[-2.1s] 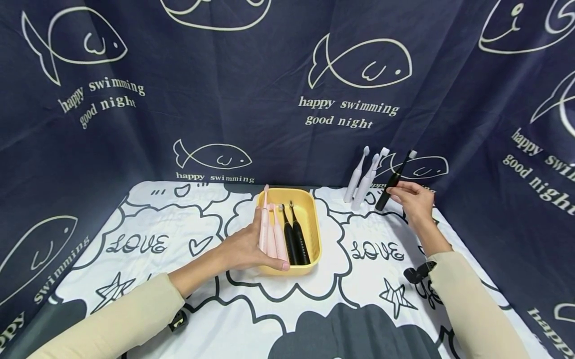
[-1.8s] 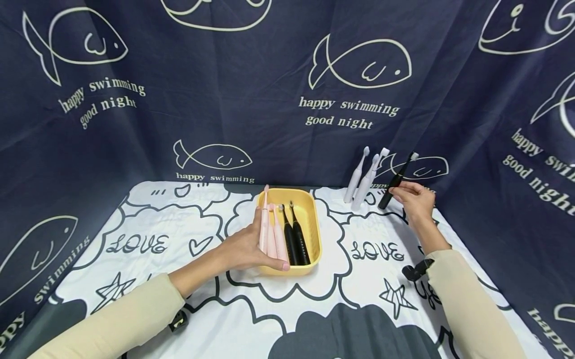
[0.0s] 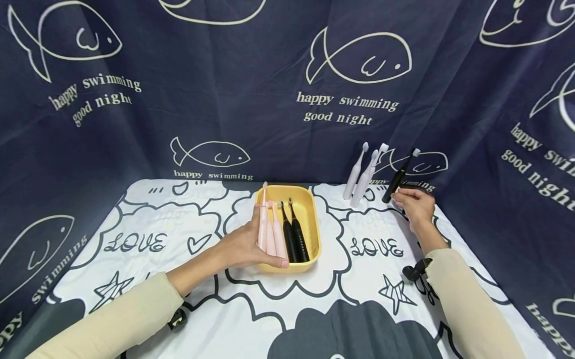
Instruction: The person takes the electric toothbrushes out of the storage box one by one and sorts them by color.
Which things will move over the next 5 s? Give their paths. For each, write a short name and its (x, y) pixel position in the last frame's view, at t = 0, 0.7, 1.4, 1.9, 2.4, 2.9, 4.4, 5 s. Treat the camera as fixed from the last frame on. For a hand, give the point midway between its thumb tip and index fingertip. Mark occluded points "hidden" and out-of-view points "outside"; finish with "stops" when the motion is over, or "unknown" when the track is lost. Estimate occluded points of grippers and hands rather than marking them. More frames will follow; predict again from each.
right hand: (401, 193) (389, 202) (366, 201) (345, 206) (333, 206) (323, 206) (291, 213) (287, 221)

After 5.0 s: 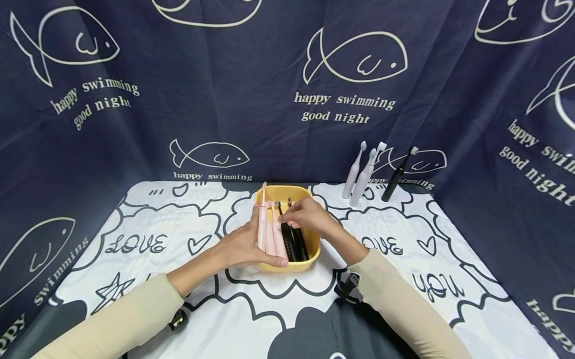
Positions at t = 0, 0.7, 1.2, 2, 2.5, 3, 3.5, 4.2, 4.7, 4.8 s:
black electric toothbrush: (287, 235) (287, 235) (287, 236) (286, 233) (285, 230) (286, 227) (289, 219) (294, 211) (300, 206) (301, 205)
right hand: (286, 220) (288, 225) (290, 227) (288, 226) (287, 225) (287, 216) (292, 209) (300, 200) (308, 194) (310, 194)

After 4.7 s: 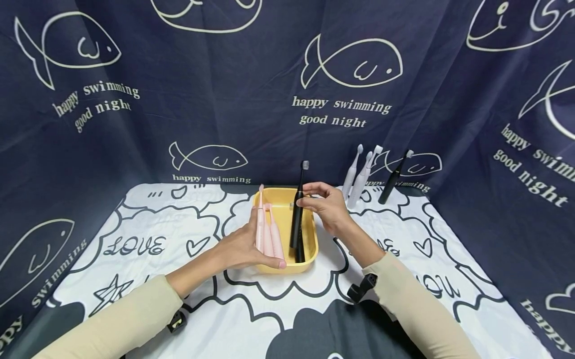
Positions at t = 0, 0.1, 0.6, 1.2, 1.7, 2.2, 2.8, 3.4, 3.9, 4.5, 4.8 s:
black electric toothbrush: (297, 207) (299, 207) (307, 203) (317, 200) (323, 199) (332, 197) (346, 198) (360, 196) (374, 195) (387, 192) (390, 191)
right hand: (305, 196) (308, 196) (316, 192) (327, 189) (334, 186) (343, 185) (358, 186) (372, 185) (388, 185) (399, 183) (403, 183)

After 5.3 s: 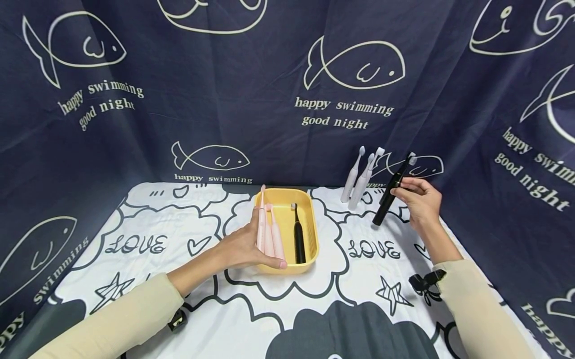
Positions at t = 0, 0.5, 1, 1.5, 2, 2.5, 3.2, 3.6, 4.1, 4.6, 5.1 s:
right hand: (403, 186) (400, 184) (399, 182) (398, 183) (399, 184) (399, 187) (402, 192) (398, 194) (380, 196) (359, 200) (342, 209)

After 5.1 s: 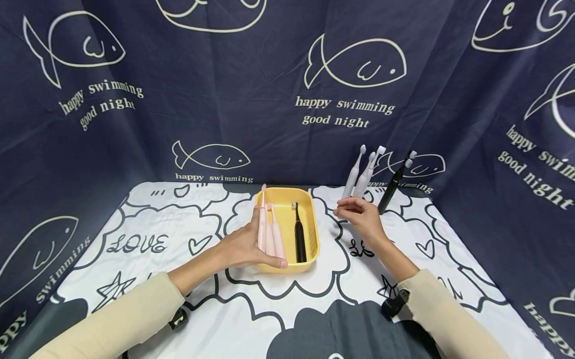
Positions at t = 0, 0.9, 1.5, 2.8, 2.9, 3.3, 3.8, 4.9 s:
right hand: (343, 208) (313, 216) (301, 217) (301, 231) (301, 233) (302, 233) (300, 231) (301, 219)

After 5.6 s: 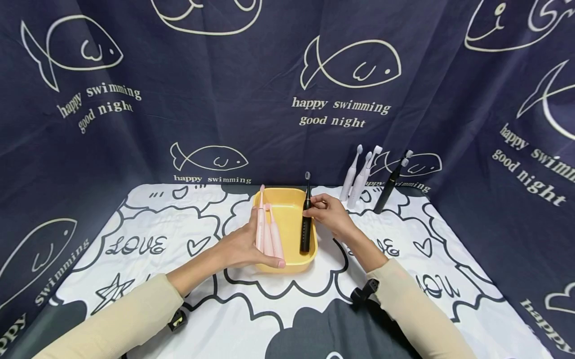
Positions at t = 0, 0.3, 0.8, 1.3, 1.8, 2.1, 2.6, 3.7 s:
black electric toothbrush with white markings: (306, 216) (306, 215) (309, 205) (310, 202) (313, 197) (316, 195) (323, 191) (351, 193)
right hand: (311, 209) (311, 206) (314, 200) (316, 197) (319, 192) (322, 189) (327, 187) (356, 188)

